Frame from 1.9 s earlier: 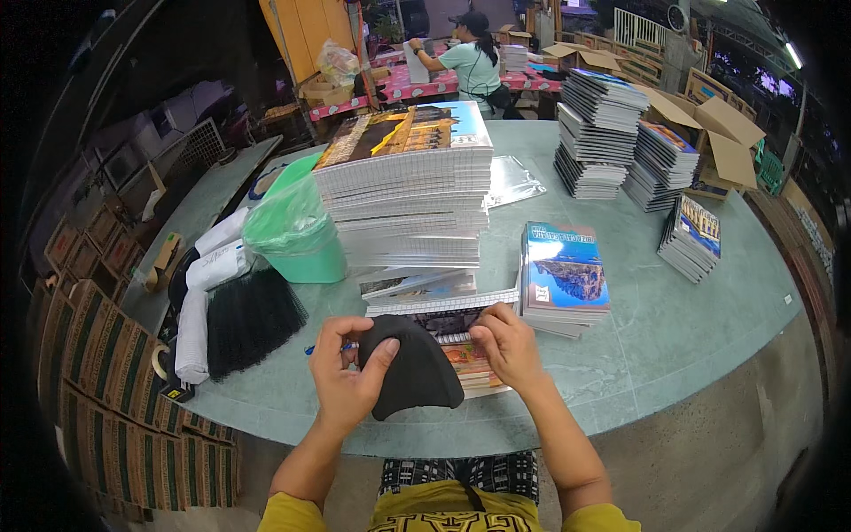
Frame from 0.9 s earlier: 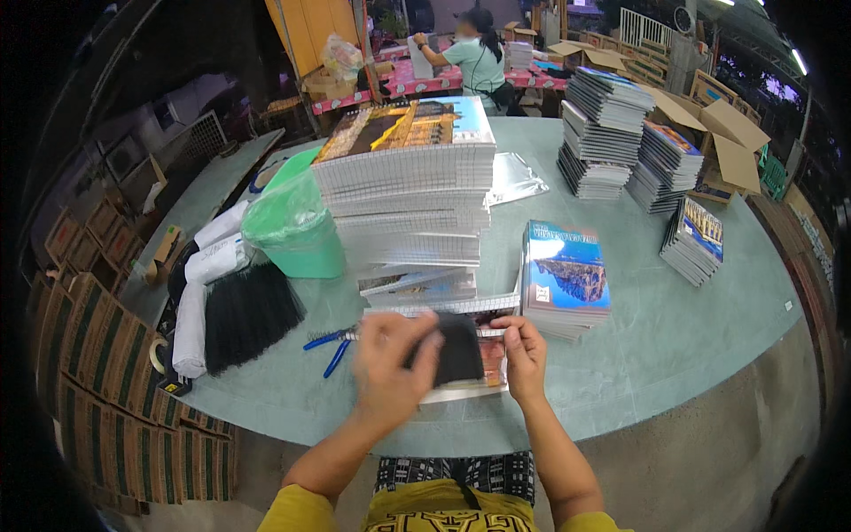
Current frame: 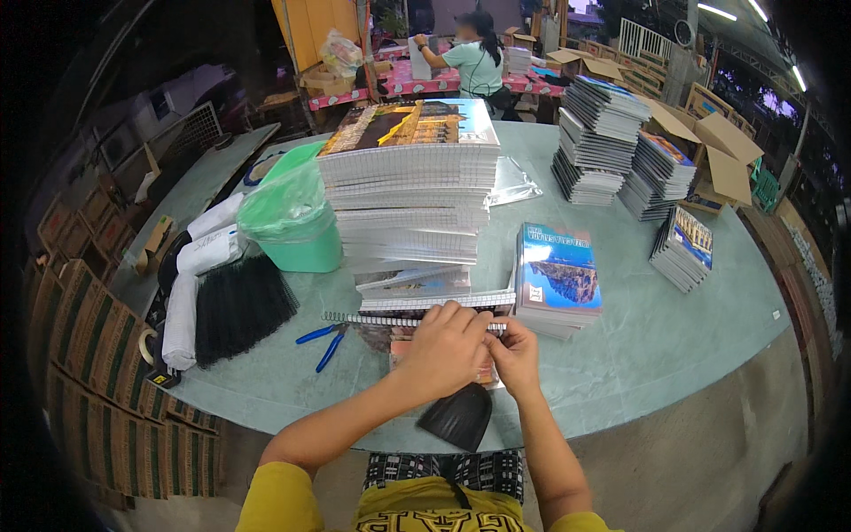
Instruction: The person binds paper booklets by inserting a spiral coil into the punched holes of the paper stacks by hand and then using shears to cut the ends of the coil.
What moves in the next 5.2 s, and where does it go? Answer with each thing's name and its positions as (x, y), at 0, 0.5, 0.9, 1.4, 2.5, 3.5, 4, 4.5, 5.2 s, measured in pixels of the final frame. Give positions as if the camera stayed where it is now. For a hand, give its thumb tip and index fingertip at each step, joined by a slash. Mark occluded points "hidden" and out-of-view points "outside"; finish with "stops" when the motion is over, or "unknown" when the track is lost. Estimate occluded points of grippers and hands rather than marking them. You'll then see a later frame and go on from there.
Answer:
blue-handled cutters: (326, 340) (326, 340) (304, 344) (333, 348) (313, 380) (242, 209) (295, 329) (319, 342) (283, 361)
blue-covered booklet: (412, 332) (403, 334) (395, 343) (424, 326) (419, 334) (543, 293) (605, 359) stops
black spiral coil: (399, 321) (397, 319) (386, 332) (427, 314) (427, 326) (533, 249) (580, 362) stops
left hand: (480, 341)/(489, 319) (490, 344)/(494, 328) (349, 375)/(346, 349) (354, 363)/(361, 359) (351, 365)/(369, 363) (278, 210)/(273, 202) (310, 340)/(303, 328) (325, 355)/(309, 340) (243, 322)/(237, 329)
right hand: (483, 334)/(480, 326) (487, 343)/(483, 327) (459, 347)/(458, 321) (373, 315)/(362, 299) (366, 327)/(367, 310) (608, 311)/(618, 290) (568, 377)/(584, 358) (549, 318)/(561, 307) (568, 333)/(572, 315)

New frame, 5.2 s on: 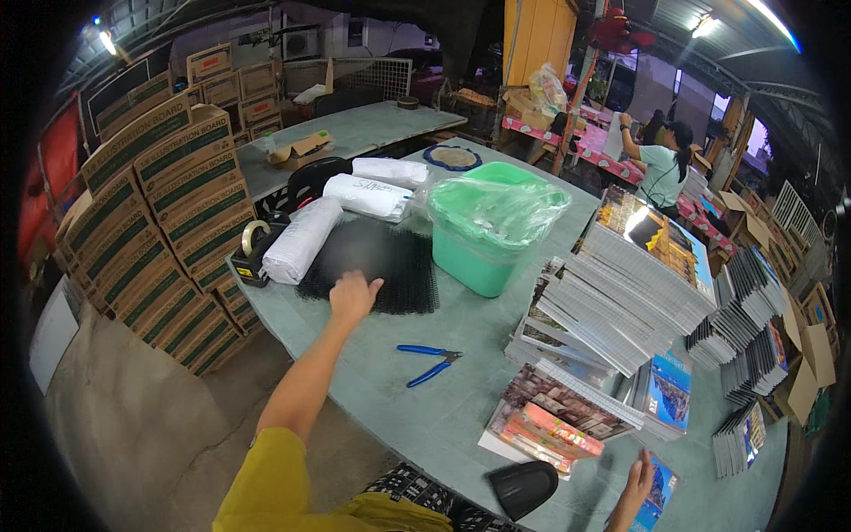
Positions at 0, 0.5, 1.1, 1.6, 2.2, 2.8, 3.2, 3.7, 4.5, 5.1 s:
black rubber pad: (524, 487) (524, 487) (524, 487) (524, 487) (524, 487) (524, 487) (524, 487) (521, 497) (512, 367) (533, 397)
blue-covered booklet: hidden (548, 395) (571, 425) (594, 411) (590, 418) (583, 408) (582, 405) (580, 413) (564, 408) (564, 407)
black spiral coil: hidden hidden hidden (387, 337) (517, 381) (501, 375) (507, 370) (485, 367) (535, 390) (542, 385)
left hand: (375, 284)/(362, 285) (370, 275)/(358, 273) (359, 268)/(351, 276) (414, 287)/(419, 268) (520, 384)/(514, 377) (513, 375)/(514, 364) (503, 368)/(503, 363) (533, 488)/(548, 462) (510, 392)/(531, 374) (520, 382)/(543, 362)
right hand: (636, 464)/(645, 451) (552, 389)/(568, 360) (520, 425)/(527, 418) (530, 374)/(545, 376) (533, 384)/(537, 374) (529, 386)/(539, 377) (529, 381)/(541, 375) (525, 386)/(535, 375) (563, 405)/(566, 404) (594, 427)/(599, 418)

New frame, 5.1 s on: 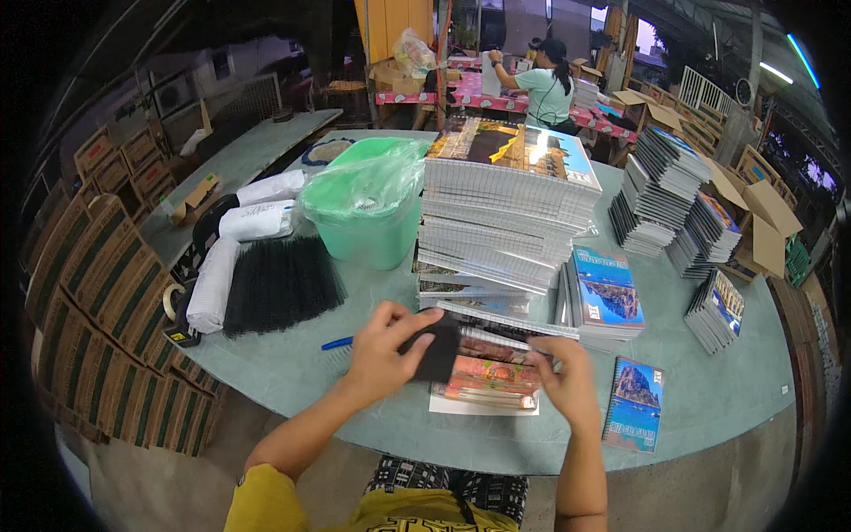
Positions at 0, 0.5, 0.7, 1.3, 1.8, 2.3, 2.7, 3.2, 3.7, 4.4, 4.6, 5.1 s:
black rubber pad: (433, 348) (454, 425) (450, 421) (452, 423) (445, 360) (437, 328) (478, 394) (489, 398) (518, 389) (486, 422) stops
blue-handled cutters: (339, 343) (339, 343) (339, 343) (339, 343) (339, 343) (339, 343) (339, 343) (339, 343) (339, 343) (339, 343) (339, 343) (359, 347)
blue-covered booklet: (492, 346) (478, 352) (507, 352) (489, 348) (488, 342) (496, 347) (482, 348) (477, 337) (467, 340) (468, 345) (465, 342) (472, 357)
black spiral coil: (459, 332) (399, 326) (410, 342) (398, 323) (422, 311) (479, 342) (442, 329) (451, 318) (460, 322) (459, 328) (451, 328) (452, 339)
left hand: (426, 338)/(435, 311) (459, 414)/(462, 390) (454, 377)/(455, 363) (458, 408)/(456, 384) (437, 360)/(446, 330) (441, 338)/(450, 314) (473, 368)/(488, 351) (495, 382)/(509, 367) (517, 377)/(533, 358) (547, 370)/(554, 357) (548, 368)/(555, 357) (355, 366)/(361, 339)
right hand: (532, 354)/(534, 344) (489, 366)/(488, 348) (464, 358)/(463, 340) (461, 348)/(467, 332) (508, 350)/(511, 337) (520, 353)/(522, 347) (523, 350)/(524, 343) (534, 347)/(531, 343) (563, 342)/(529, 344) (537, 360)/(532, 353) (540, 366)/(536, 359) (514, 366)/(513, 347)

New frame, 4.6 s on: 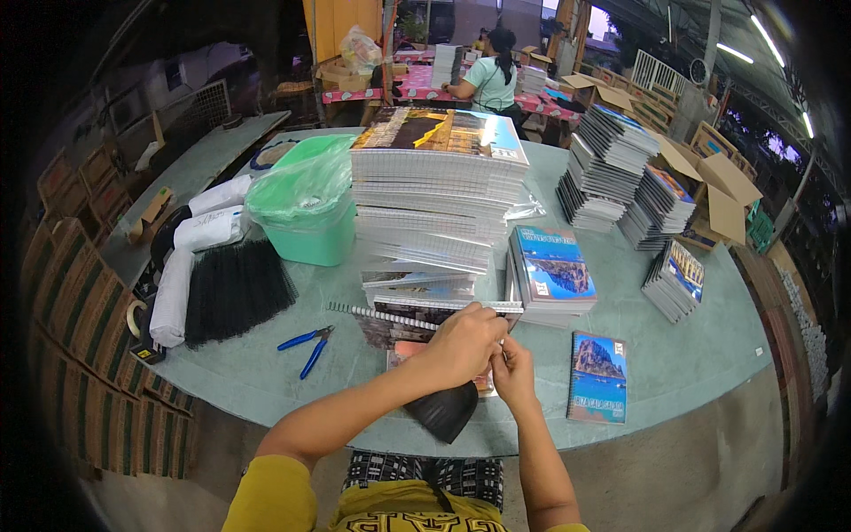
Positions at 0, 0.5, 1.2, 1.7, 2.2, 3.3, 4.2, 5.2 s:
blue-handled cutters: (311, 346) (309, 346) (338, 352) (325, 340) (326, 330) (253, 159) (295, 346) (295, 346)
blue-covered booklet: (412, 331) (415, 344) (443, 326) (441, 327) (443, 326) (438, 351) (596, 377) (596, 377)
black spiral coil: (399, 319) (398, 329) (454, 316) (461, 322) (462, 322) (447, 345) (572, 375) (572, 375)
left hand: (496, 349)/(501, 337) (311, 366)/(313, 338) (365, 351)/(370, 344) (357, 350)/(357, 343) (350, 344)/(352, 333) (282, 165)/(280, 169) (229, 303)/(217, 299) (205, 288)/(201, 290)
right hand: (490, 348)/(485, 341) (458, 349)/(455, 330) (373, 317)/(352, 305) (373, 324)/(350, 315) (370, 316)/(367, 299) (396, 356)/(392, 340) (640, 399)/(642, 389) (611, 339)/(618, 327)

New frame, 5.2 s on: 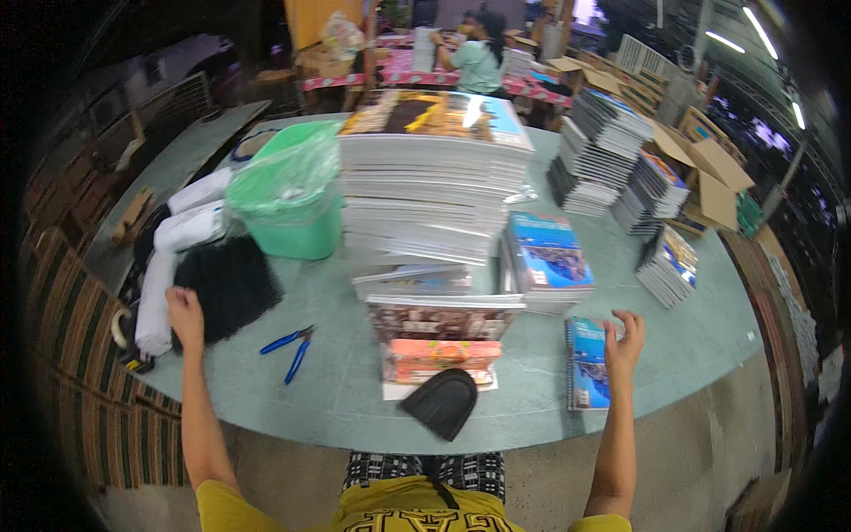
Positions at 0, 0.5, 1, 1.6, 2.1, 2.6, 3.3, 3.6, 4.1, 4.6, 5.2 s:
black rubber pad: (441, 403) (441, 403) (441, 403) (441, 403) (441, 403) (441, 403) (441, 403) (448, 414) (282, 309) (340, 315) (372, 367)
punched paper booklet: (443, 321) (451, 326) (463, 319) (464, 320) (459, 325) (458, 320) (458, 317) (448, 317) (450, 319) (440, 320) (436, 330)
black spiral coil: hidden (256, 341) (357, 319) (364, 319) (354, 321) (341, 314) (327, 311) (322, 321) (351, 298) (376, 301) (341, 315)
left hand: (187, 291)/(183, 293) (226, 271)/(239, 271) (359, 328)/(355, 315) (361, 319)/(353, 312) (353, 336)/(356, 324) (352, 320)/(346, 310) (345, 314)/(343, 301) (447, 394)/(448, 369) (260, 300)/(228, 270) (332, 322)/(331, 289) (362, 360)/(366, 339)
right hand: (609, 327)/(616, 315) (385, 326)/(390, 312) (373, 321)/(373, 307) (373, 324)/(371, 312) (371, 325)/(371, 316) (365, 317)/(376, 306) (372, 315)/(375, 300) (369, 316)/(367, 301) (386, 317)/(383, 295) (396, 310)/(402, 304) (427, 326)/(425, 320)

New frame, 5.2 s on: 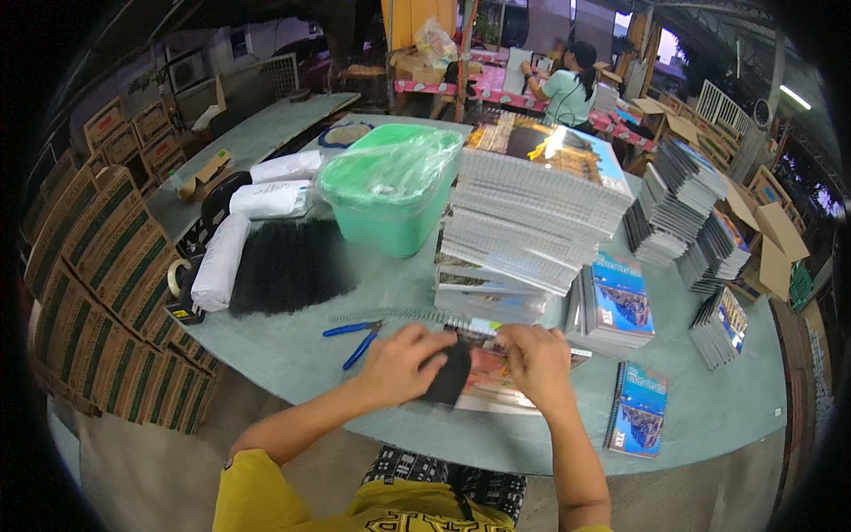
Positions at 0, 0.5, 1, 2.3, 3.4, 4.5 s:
black rubber pad: (445, 371) (436, 422) (442, 314) (522, 335) (553, 383) (524, 432)
punched paper booklet: (505, 348) (521, 349) (508, 343) (540, 347) (511, 335) (497, 343)
black spiral coil: (425, 317) (411, 318) (489, 329) (542, 342) (524, 319) (491, 326)
left hand: (435, 362)/(446, 343) (445, 409)/(460, 394) (449, 326)/(458, 303) (506, 309)/(514, 284) (546, 377)/(556, 358) (413, 368)/(418, 341)
right hand: (505, 343)/(504, 337) (454, 337)/(463, 324) (540, 353)/(543, 347) (566, 357)/(569, 344) (591, 349)/(562, 344) (554, 338)/(564, 317)

